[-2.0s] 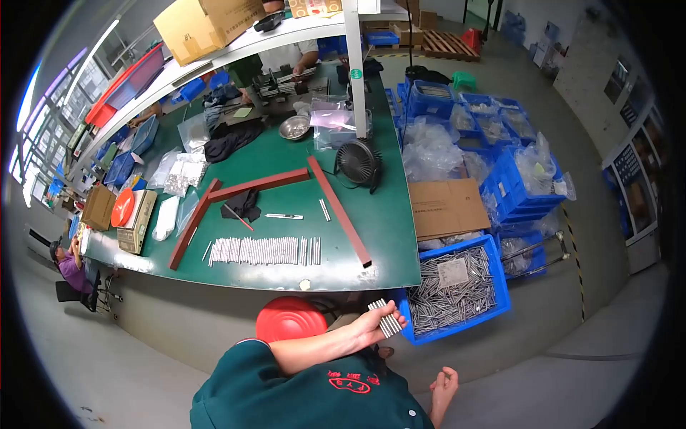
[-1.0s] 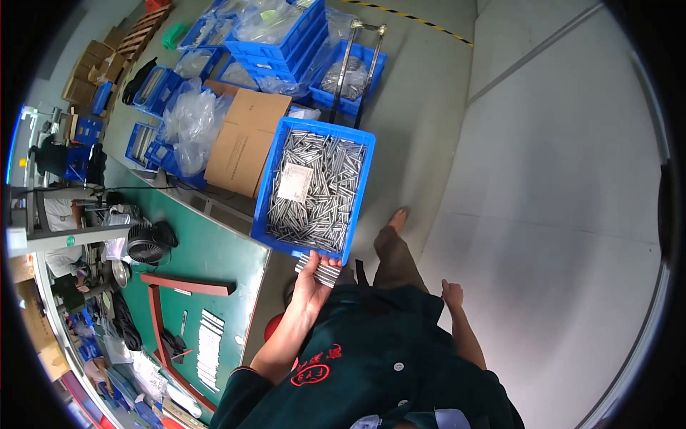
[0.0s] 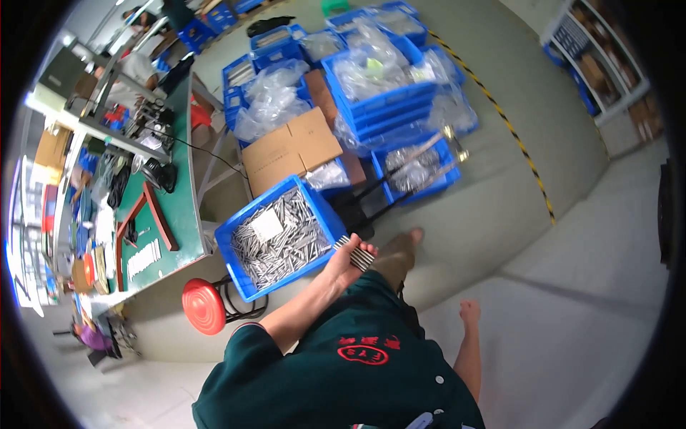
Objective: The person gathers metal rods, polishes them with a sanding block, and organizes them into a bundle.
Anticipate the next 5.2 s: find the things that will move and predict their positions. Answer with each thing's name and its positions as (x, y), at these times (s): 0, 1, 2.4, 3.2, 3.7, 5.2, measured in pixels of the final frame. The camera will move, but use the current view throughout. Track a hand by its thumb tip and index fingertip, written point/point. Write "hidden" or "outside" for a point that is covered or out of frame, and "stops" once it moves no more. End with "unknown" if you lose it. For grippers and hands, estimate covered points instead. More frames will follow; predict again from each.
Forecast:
bundle of metal rods: (355, 253) (536, 138) (576, 60) (552, 24) (553, 27) (586, 57)
left hand: (356, 233)/(361, 240) (533, 124)/(537, 128) (571, 54)/(574, 56) (546, 21)/(549, 22) (554, 25)/(556, 28) (583, 56)/(584, 56)
right hand: (461, 303)/(460, 309) (553, 228)/(551, 232) (601, 181)/(602, 182) (577, 71)/(579, 73) (551, 55)/(552, 57) (548, 7)/(551, 9)

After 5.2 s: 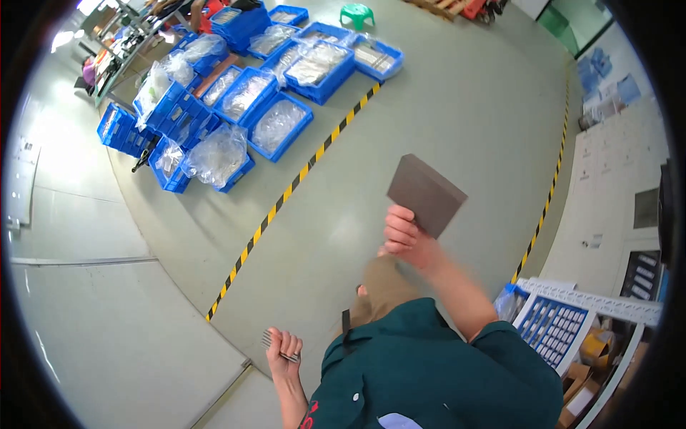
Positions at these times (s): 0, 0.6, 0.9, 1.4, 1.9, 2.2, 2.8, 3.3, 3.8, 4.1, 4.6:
bundle of metal rods: (281, 347) (223, 334) (220, 340) (121, 278) (102, 263) (91, 245) (74, 190) (73, 183) (72, 157) (75, 143) (87, 101)
gray-brown sanding block: (427, 195) (226, 186) (161, 212) (131, 182) (106, 179) (123, 172) (123, 153) (96, 128) (89, 119) (91, 112) (99, 88)
left hand: (271, 334)/(279, 340) (211, 330)/(218, 332) (206, 348)/(207, 345) (116, 278)/(117, 278) (98, 264)/(98, 264) (87, 246)/(87, 247) (74, 188)/(73, 189) (72, 182)/(71, 182) (72, 155)/(72, 155) (74, 141)/(74, 141) (88, 97)/(88, 100)
right hand: (406, 208)/(406, 220) (221, 173)/(216, 188) (157, 204)/(158, 216) (127, 177)/(133, 185) (102, 180)/(108, 177) (124, 176)/(124, 164) (120, 158)/(127, 148) (95, 132)/(98, 122) (86, 122)/(92, 115) (88, 114)/(94, 109) (96, 90)/(103, 86)

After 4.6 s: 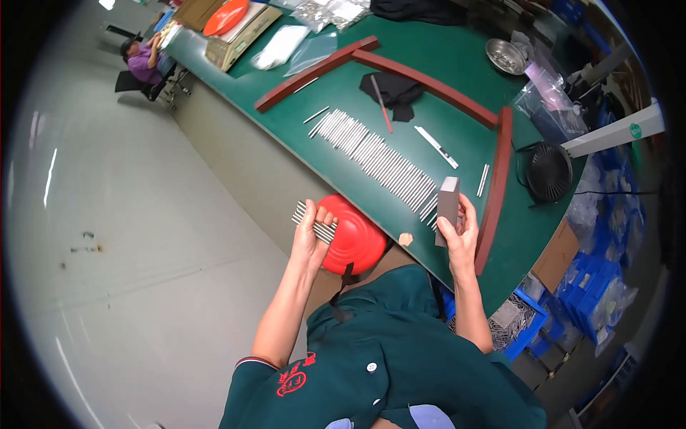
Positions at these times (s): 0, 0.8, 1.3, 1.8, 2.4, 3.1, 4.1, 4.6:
bundle of metal rods: (316, 223) (354, 83) (355, 84) (357, 85) (354, 91) hidden (349, 93) (354, 97)
gray-brown sanding block: (448, 210) (412, 101) (335, 83) (358, 67) (347, 76) (339, 84) (345, 73) (348, 76)
left hand: (306, 201)/(313, 216) (365, 88)/(362, 87) (360, 90)/(366, 81) (365, 92)/(367, 85) (364, 96)/(368, 89) (360, 94)/(363, 89) (358, 96)/(368, 83) (362, 101)/(370, 89)
right hand: (442, 220)/(457, 195) (400, 115)/(427, 90) (338, 100)/(339, 69) (353, 85)/(359, 58) (351, 84)/(355, 58) (347, 88)/(348, 62) (344, 96)/(339, 66) (348, 95)/(346, 64)

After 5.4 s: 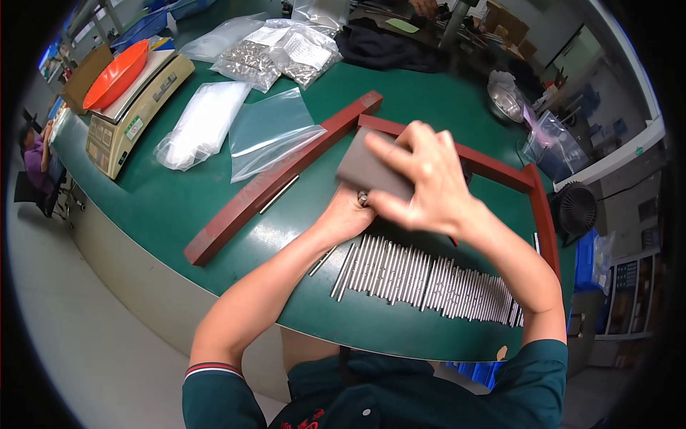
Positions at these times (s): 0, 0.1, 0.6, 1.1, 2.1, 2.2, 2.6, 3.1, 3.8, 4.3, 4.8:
bundle of metal rods: (363, 198) (365, 196) (373, 186) (369, 190) (367, 196) (369, 194) (376, 185) (370, 185) (368, 190) (366, 193) (362, 195)
gray-brown sanding block: (376, 167) (376, 176) (411, 141) (384, 157) (395, 173) (367, 203) (423, 135) (427, 148) (368, 180) (380, 163) (375, 170)
left hand: (394, 206)/(392, 182) (391, 203)/(389, 180) (394, 196)/(383, 190) (389, 195)/(385, 172) (392, 203)/(389, 182) (392, 201)/(393, 172) (396, 200)/(389, 197) (392, 194)/(388, 186) (389, 196)/(385, 173) (393, 198)/(391, 169) (392, 197)/(393, 171)
right hand: (383, 199)/(376, 139) (378, 216)/(368, 153) (410, 164)/(414, 118) (381, 208)/(372, 147) (396, 214)/(391, 154) (387, 215)/(375, 152) (421, 160)/(427, 110) (424, 173)/(430, 121) (381, 203)/(374, 140) (381, 205)/(373, 143) (375, 211)/(367, 151)

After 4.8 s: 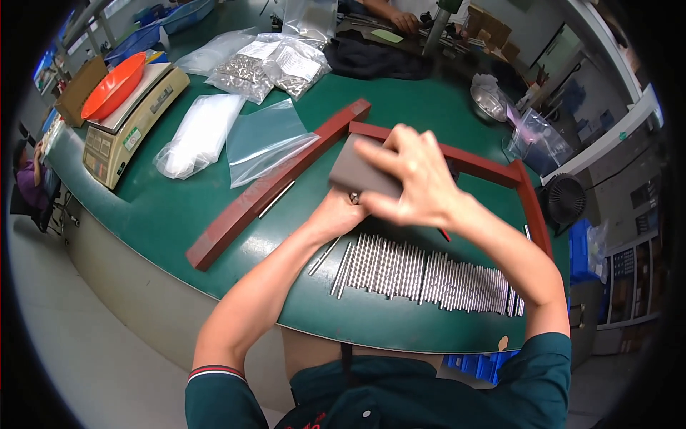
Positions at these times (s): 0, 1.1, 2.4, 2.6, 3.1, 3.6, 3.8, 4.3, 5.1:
bundle of metal rods: (355, 197) (348, 186) (364, 194) (364, 195) (361, 196) (338, 183) (344, 182) (369, 178) (397, 217)
gray-brown sanding block: (367, 171) (543, 187) (529, 183) stops
left hand: (384, 197)/(383, 173) (374, 195)/(359, 195) (377, 213)/(377, 199) (376, 217)/(377, 195) (373, 212)/(374, 192) (345, 209)/(349, 179) (351, 208)/(354, 181) (379, 212)/(377, 196) (409, 236)/(402, 237)
right hand: (368, 210)/(357, 154) (534, 195)/(556, 172) (350, 214)/(340, 168) (350, 215)/(332, 179) (349, 212)/(331, 171) (329, 199)/(316, 183) (333, 194)/(321, 179) (360, 160)/(347, 158) (395, 214)/(379, 206)

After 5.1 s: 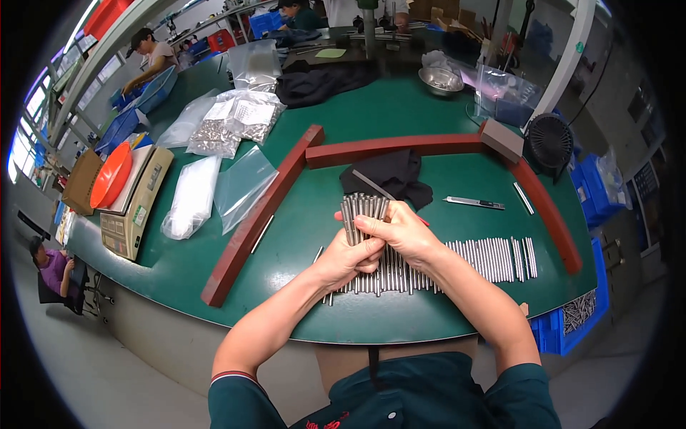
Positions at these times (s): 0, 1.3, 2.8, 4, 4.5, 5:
left hand: (381, 235)/(377, 237) (379, 234)/(390, 240) (380, 235)/(386, 245) (372, 226)/(385, 229) (370, 225)/(385, 226) (369, 226)/(386, 213)
right hand: (356, 219)/(345, 217) (376, 218)/(373, 230) (375, 219)/(368, 228) (382, 203)/(370, 221) (382, 205)/(369, 217) (379, 209)/(372, 211)

